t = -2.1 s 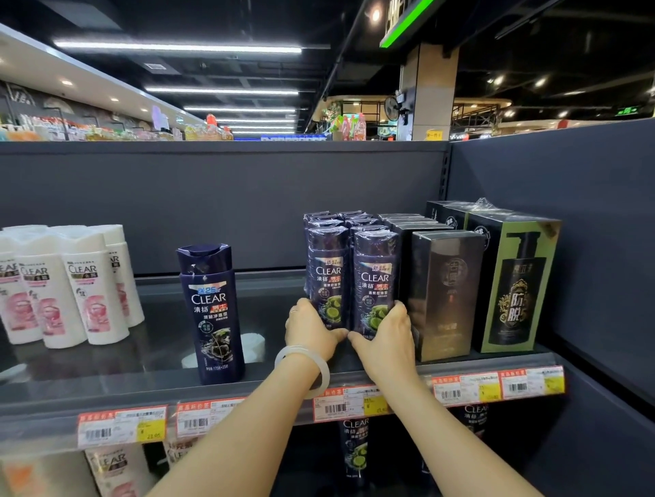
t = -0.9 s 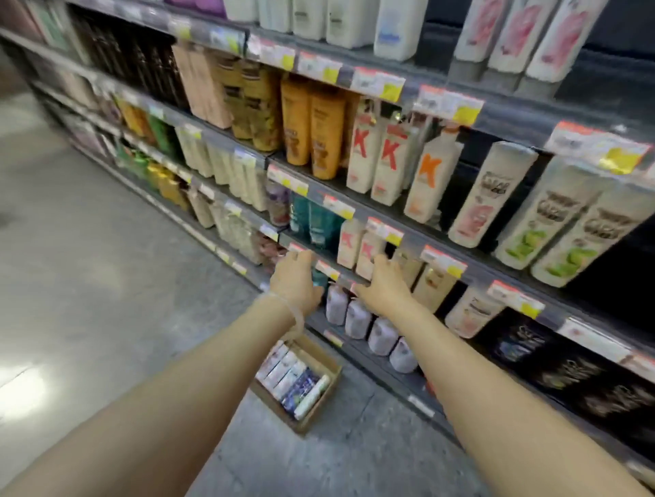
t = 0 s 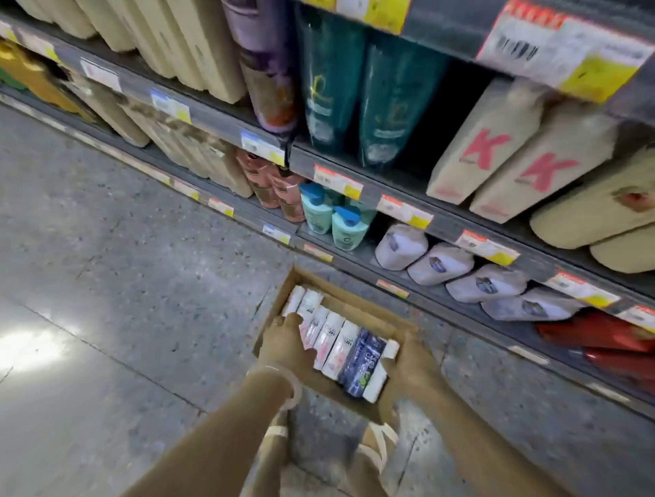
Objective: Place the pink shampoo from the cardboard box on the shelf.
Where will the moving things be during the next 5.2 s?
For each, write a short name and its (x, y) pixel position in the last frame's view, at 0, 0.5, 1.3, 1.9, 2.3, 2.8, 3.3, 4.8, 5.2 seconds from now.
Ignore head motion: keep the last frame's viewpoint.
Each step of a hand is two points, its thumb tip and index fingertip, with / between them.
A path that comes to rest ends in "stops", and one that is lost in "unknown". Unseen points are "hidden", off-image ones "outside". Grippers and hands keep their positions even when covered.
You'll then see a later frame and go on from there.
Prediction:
white and pink Clear shampoo bottle: (307, 310) (307, 310) (307, 310) (307, 316) (323, 323) (329, 321) (386, 274) hidden hidden
white and pink Clear shampoo bottle: (381, 371) (381, 371) (375, 367) (367, 348) (350, 344) (359, 342) (436, 313) hidden hidden
left hand: (314, 349)/(301, 318) (325, 363)/(325, 342) (331, 356)/(325, 338) (312, 332)/(296, 317) (332, 336)/(310, 323) (336, 334)/(323, 318) (404, 303)/(378, 279) unknown
right hand: (386, 355)/(399, 334) (361, 368)/(383, 362) (361, 365)/(381, 364) (353, 343)/(368, 345) (335, 342)/(354, 338) (344, 338)/(363, 334) (404, 312)/(442, 302) unknown

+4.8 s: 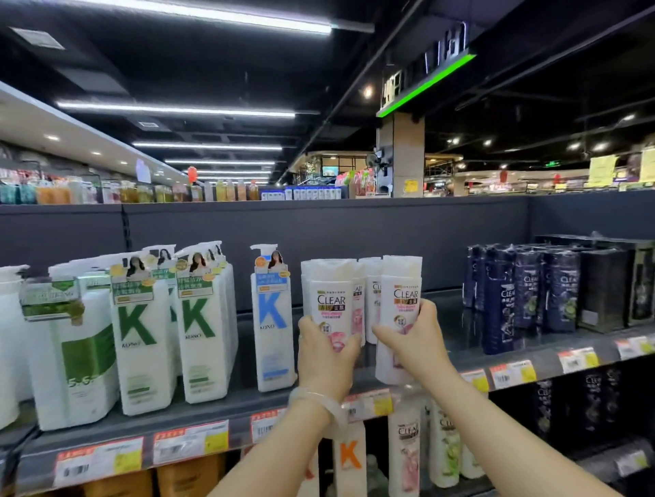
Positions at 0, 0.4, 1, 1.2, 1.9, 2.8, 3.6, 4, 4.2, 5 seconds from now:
white and pink Clear shampoo bottle: (330, 323) (319, 309) (314, 317) (312, 317) (316, 315) (321, 311) stops
white and pink Clear shampoo bottle: (398, 320) (373, 310) (366, 315) (367, 316) (357, 315) stops
left hand: (357, 331)/(328, 320) (340, 312)/(314, 303) (334, 321)/(305, 314) (334, 319)/(301, 312) (330, 342)/(299, 326) (332, 346)/(316, 325) outside outside outside outside
right hand: (372, 323)/(402, 302) (356, 315)/(376, 293) (351, 320)/(372, 293) (353, 322)/(374, 299) (343, 321)/(364, 298) (342, 322)/(378, 292) outside outside outside outside

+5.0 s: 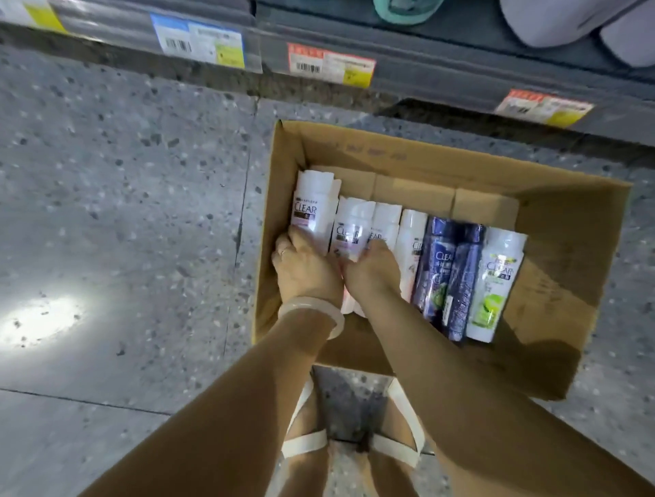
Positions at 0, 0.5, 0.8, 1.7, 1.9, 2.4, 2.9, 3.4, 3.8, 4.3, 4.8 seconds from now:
white and pink Clear shampoo bottle: (310, 225) (311, 255) (307, 249) (371, 232) (437, 194) hidden hidden hidden hidden hidden hidden
white and pink Clear shampoo bottle: (350, 246) (349, 252) (344, 254) (460, 249) (654, 258) hidden hidden hidden hidden hidden hidden
left hand: (327, 248)/(291, 229) (331, 280)/(297, 266) (329, 276)/(298, 255) (385, 269)/(361, 234) (476, 252)/(416, 186) unknown
right hand: (340, 253)/(359, 248) (360, 259)/(373, 239) (340, 249)/(362, 241) (413, 264)/(461, 214) (558, 272)/outside unknown

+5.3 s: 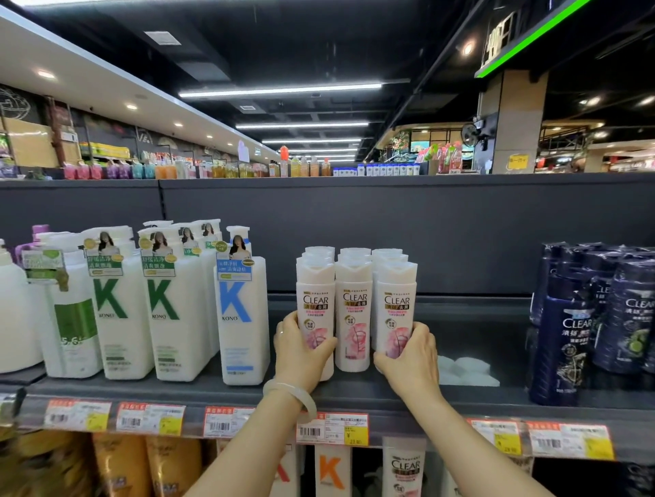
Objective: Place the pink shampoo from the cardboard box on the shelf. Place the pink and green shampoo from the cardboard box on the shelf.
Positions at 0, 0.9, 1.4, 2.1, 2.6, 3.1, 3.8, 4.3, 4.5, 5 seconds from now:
left hand: (335, 339)/(309, 312) (329, 354)/(289, 317) (308, 421)/(285, 386) outside outside outside outside outside outside outside
right hand: (376, 353)/(403, 328) (372, 354)/(407, 322) (341, 405)/(363, 368) outside outside outside outside outside outside outside

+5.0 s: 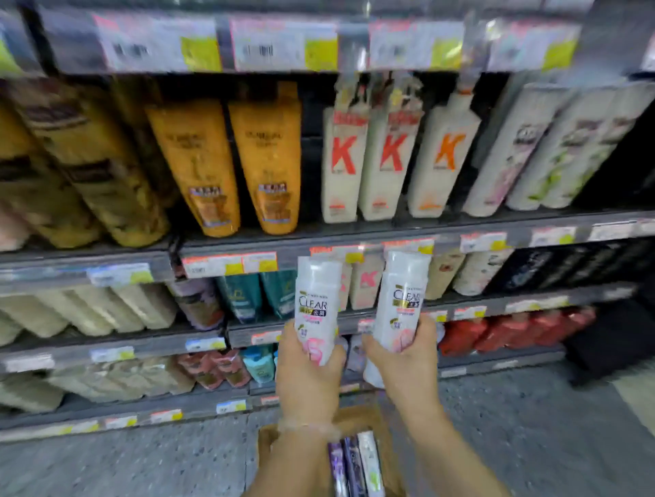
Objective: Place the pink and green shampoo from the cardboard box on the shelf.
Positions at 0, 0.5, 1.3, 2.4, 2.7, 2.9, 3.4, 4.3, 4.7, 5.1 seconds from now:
white and pink Clear shampoo bottle: (316, 321) (500, 30) outside outside outside outside outside outside stops
white and pink Clear shampoo bottle: (396, 318) outside outside outside outside outside outside outside stops
left hand: (341, 344)/(318, 325) (544, 92)/(498, 21) outside outside outside outside outside outside (431, 309)/(385, 287) (370, 426)/(338, 412)
right hand: (362, 340)/(390, 320) (582, 87)/outside outside outside outside outside outside outside (474, 282)/(468, 248) (408, 405)/(405, 373)

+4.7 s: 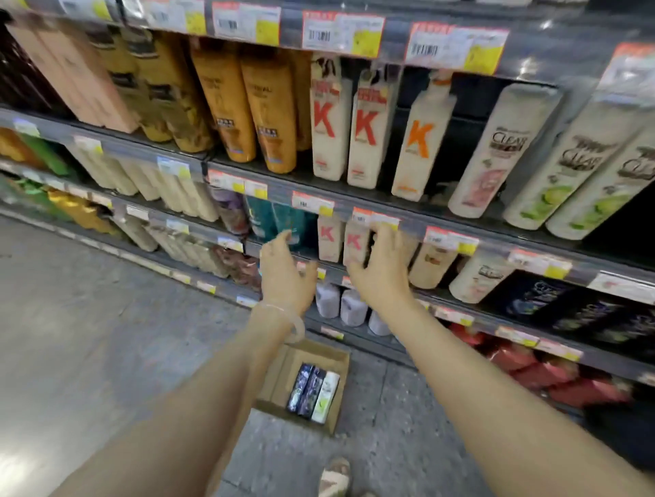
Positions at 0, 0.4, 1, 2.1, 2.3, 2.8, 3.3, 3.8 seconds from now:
white and pink Clear shampoo bottle: (261, 351) (261, 351) (261, 351) (278, 357) (287, 326) (328, 200) (545, 97) outside
white and green Clear shampoo bottle: (325, 397) (325, 397) (325, 397) (315, 369) (319, 337) (375, 228) outside outside
left hand: (313, 258)/(288, 230) (274, 334)/(263, 317) (260, 372)/(254, 362) (283, 366)/(274, 357) (294, 340)/(285, 334) (335, 225)/(322, 199) (612, 129)/(579, 78) outside
right hand: (351, 251)/(369, 227) (309, 337)/(324, 319) (296, 381)/(313, 375) (305, 371)/(320, 365) (306, 342)/(323, 335) (347, 223)/(391, 216) outside outside

